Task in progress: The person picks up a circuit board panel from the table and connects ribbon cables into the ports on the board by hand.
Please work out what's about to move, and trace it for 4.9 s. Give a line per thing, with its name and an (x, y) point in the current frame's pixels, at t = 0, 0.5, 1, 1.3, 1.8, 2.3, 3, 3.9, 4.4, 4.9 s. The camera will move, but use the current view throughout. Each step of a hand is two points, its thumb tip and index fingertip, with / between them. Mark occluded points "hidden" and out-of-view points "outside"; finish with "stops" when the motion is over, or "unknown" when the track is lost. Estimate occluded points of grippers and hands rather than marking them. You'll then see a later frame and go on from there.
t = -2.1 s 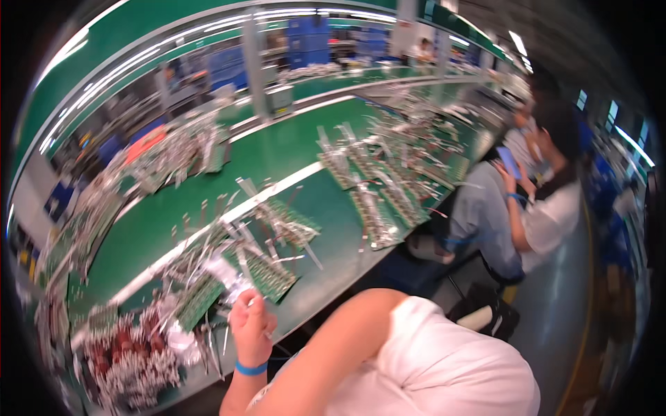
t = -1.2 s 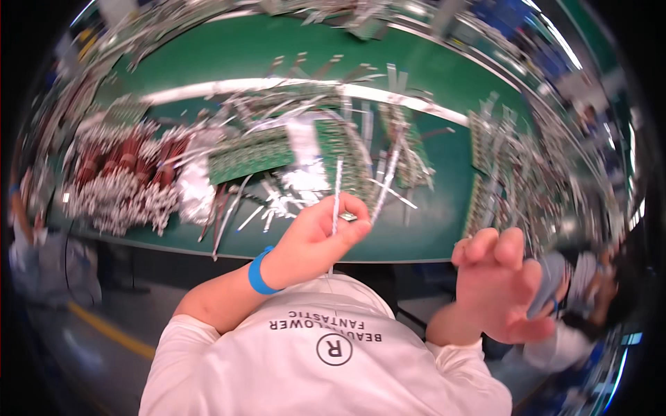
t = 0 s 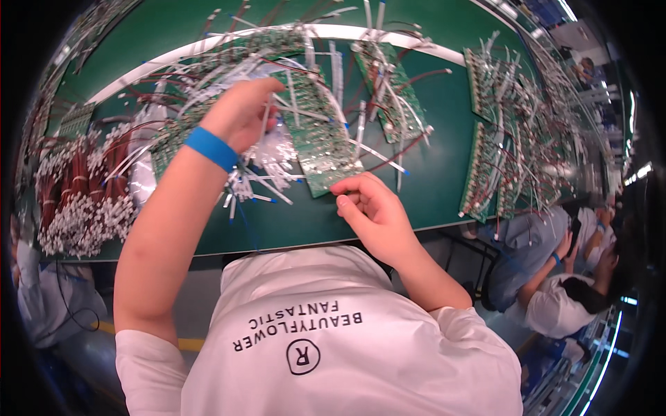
green circuit board panel with wires: (389, 92) (389, 92) (390, 87) (384, 84) (485, 69) (404, 16) (202, 121) (411, 154) (444, 182) (412, 158)
left hand: (282, 84)/(277, 88) (266, 56)/(274, 50) (257, 82)/(269, 48) (258, 123)/(253, 78) (250, 163)/(236, 123) (309, 191)/(280, 77) (150, 106)/(218, 70) (358, 118)/(435, 151) (423, 147)/(458, 176) (416, 167)/(448, 145)
right hand: (339, 201)/(334, 192) (393, 159)/(415, 146) (374, 133)/(421, 120) (383, 124)/(410, 123) (498, 108)/(467, 114) (493, 165)/(435, 103) (273, 223)/(289, 126) (403, 267)/(397, 242) (461, 263)/(456, 262) (475, 210)/(478, 211)

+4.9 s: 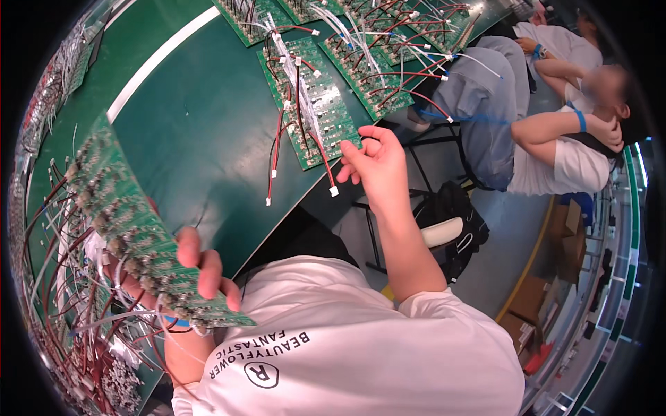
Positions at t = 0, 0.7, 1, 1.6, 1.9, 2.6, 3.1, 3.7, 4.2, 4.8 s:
green circuit board panel with wires: (140, 239) (105, 301) (102, 329) (95, 313) (106, 293) (125, 241) (132, 236) (137, 228) (147, 217) (165, 171)
green circuit board panel with wires: (309, 102) (318, 156) (300, 181) (323, 138) (329, 104) (319, 86) stops
green circuit board panel with wires: (432, 21) (432, 21) (432, 21) (432, 21) (432, 21) (432, 21) (432, 21) (418, 16) (494, 38) (351, 49)
left hand: (127, 267)/(145, 192) (93, 310)/(85, 230) (88, 331)/(74, 271) (89, 323)/(76, 267) (100, 313)/(98, 250) (117, 270)/(146, 204) (125, 274)/(156, 215) (130, 277)/(161, 213) (139, 266)/(180, 200) (103, 215)/(178, 119)
right hand: (344, 142)/(357, 135) (407, 187)/(374, 171) (429, 202)/(382, 186) (398, 183)/(371, 169) (373, 146)/(366, 138) (449, 100)/(449, 87) (442, 60)/(444, 57) (453, 42)/(442, 44) (524, 93)/(517, 85) (462, 145)/(437, 114)

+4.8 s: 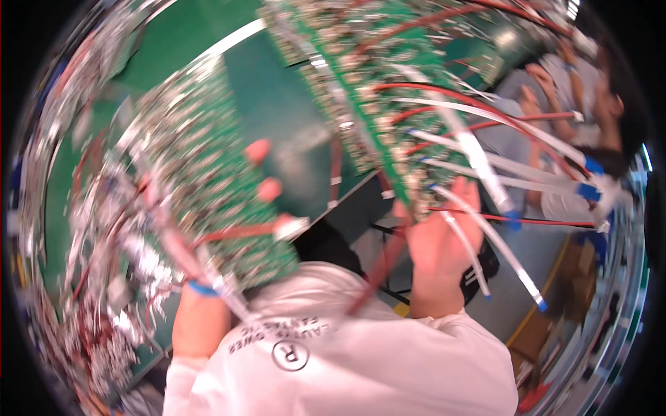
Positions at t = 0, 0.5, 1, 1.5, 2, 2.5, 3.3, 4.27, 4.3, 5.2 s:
green circuit board panel with wires: (208, 177) (206, 183) (202, 192) (203, 188) (206, 190) (213, 203) (218, 216) (214, 203) (204, 208) (219, 201)
green circuit board panel with wires: (380, 88) (356, 103) (336, 119) (326, 132) (344, 107) (348, 115) (380, 104) (325, 138) (317, 136) (458, 74)
white ribbon cable with blue tips: hidden (219, 257) (210, 274) (222, 275) (238, 267) (256, 251) (269, 213) hidden hidden (302, 299)
left hand: (145, 205)/(224, 133) (134, 180)/(216, 121) (147, 179)/(194, 125) (137, 188)/(209, 123) (136, 190)/(207, 135) (137, 190)/(215, 133) (143, 187)/(209, 136) (135, 199)/(190, 134) (135, 199)/(190, 134) (148, 218)/(198, 173)
right hand: (470, 184)/(450, 153) (420, 191)/(394, 158) (381, 190)/(356, 159) (373, 191)/(352, 162) (391, 183)/(366, 156) (405, 189)/(370, 163) (431, 175)/(402, 154) (379, 178)/(347, 148) (385, 174)/(346, 149) (498, 142)/(489, 129)

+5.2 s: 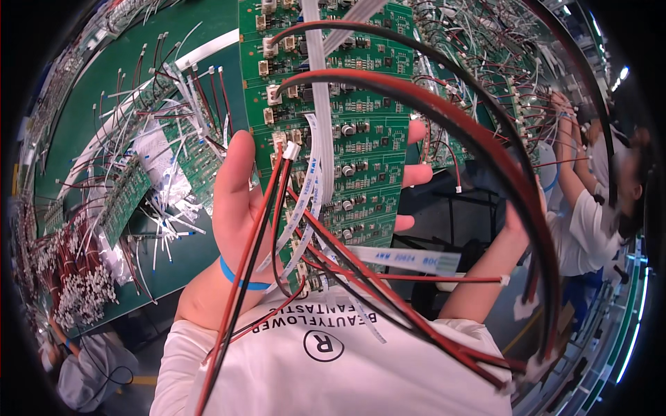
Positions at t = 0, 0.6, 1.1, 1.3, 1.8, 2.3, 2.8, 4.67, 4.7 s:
green circuit board panel with wires: (333, 135) (297, 165) (203, 168) (179, 168) (268, 155) (279, 166) (256, 171) (272, 219) (273, 211)
green circuit board panel with wires: (515, 114) (554, 121) (562, 160) (557, 152) (562, 137) (425, 119) (432, 110) (457, 114) (458, 109)
white ribbon cable with blue tips: (390, 258) (286, 260) hidden hidden hidden hidden (225, 284) (321, 278) (325, 259)
left hand: (242, 120)/(312, 101) (218, 96)/(334, 84) (135, 193)/(225, 82) (126, 206)/(202, 88) (192, 136)/(283, 76) (190, 152)/(297, 91) (171, 123)/(281, 89) (195, 133)/(296, 105) (196, 129)/(292, 101)
right hand: (534, 181)/(530, 168) (557, 192)/(557, 178) (564, 224)/(565, 211) (561, 203)/(560, 193) (568, 221)/(564, 199) (475, 224)/(468, 183) (488, 211)/(469, 180) (502, 200)/(494, 177) (505, 196)/(495, 175)

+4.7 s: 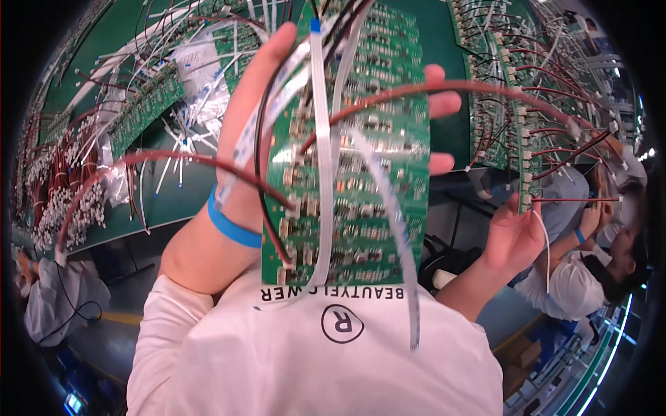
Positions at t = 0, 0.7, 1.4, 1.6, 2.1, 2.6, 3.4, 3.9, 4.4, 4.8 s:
green circuit board panel with wires: (352, 146) (350, 115) outside (421, 2) hidden outside (370, 83) (367, 88) (348, 94) (351, 90)
green circuit board panel with wires: (519, 120) (517, 118) (548, 130) (549, 135) (532, 125) (518, 132) (515, 139) (517, 137) (515, 143) (500, 143)
white ribbon cable with blue tips: (395, 213) (419, 138) hidden hidden hidden hidden (300, 195) (315, 170) (282, 184) (300, 215)
left hand: (305, 25)/(404, 48) (298, 17)/(372, 32) unknown
right hand: (538, 210)/(536, 188) (535, 213)/(535, 186) (552, 224)/(546, 198) (556, 227)/(552, 205) (547, 220)/(540, 194) (542, 211)/(532, 186) (530, 216)/(515, 185) (526, 193)/(513, 160) (525, 185)/(510, 162) (526, 177)/(497, 145)

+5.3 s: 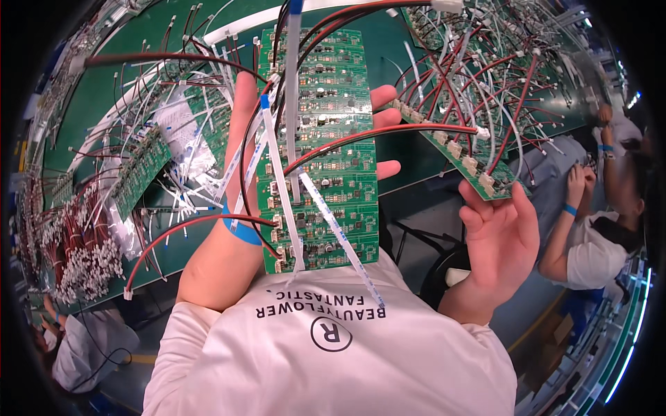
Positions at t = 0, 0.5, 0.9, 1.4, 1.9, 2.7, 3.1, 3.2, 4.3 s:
green circuit board panel with wires: (315, 144) (333, 155) (337, 164) (342, 178) (281, 136) (309, 138) (229, 171) (210, 178) (125, 252)
green circuit board panel with wires: (458, 146) (508, 139) (544, 128) (506, 189) (621, 192) (527, 103) (519, 141) (519, 141) hidden
white ribbon cable with blue tips: (315, 235) (357, 217) (354, 241) (295, 307) (305, 268) (319, 216) (324, 155) (297, 149) (148, 215)
right hand: (525, 192)/(497, 164) (575, 211)/(564, 179) (601, 221)/(604, 193) (576, 253)/(569, 209) (613, 263)/(622, 241) (545, 150)/(537, 148) (447, 260)/(456, 251) (346, 283)/(337, 276) (188, 283)/(165, 283)

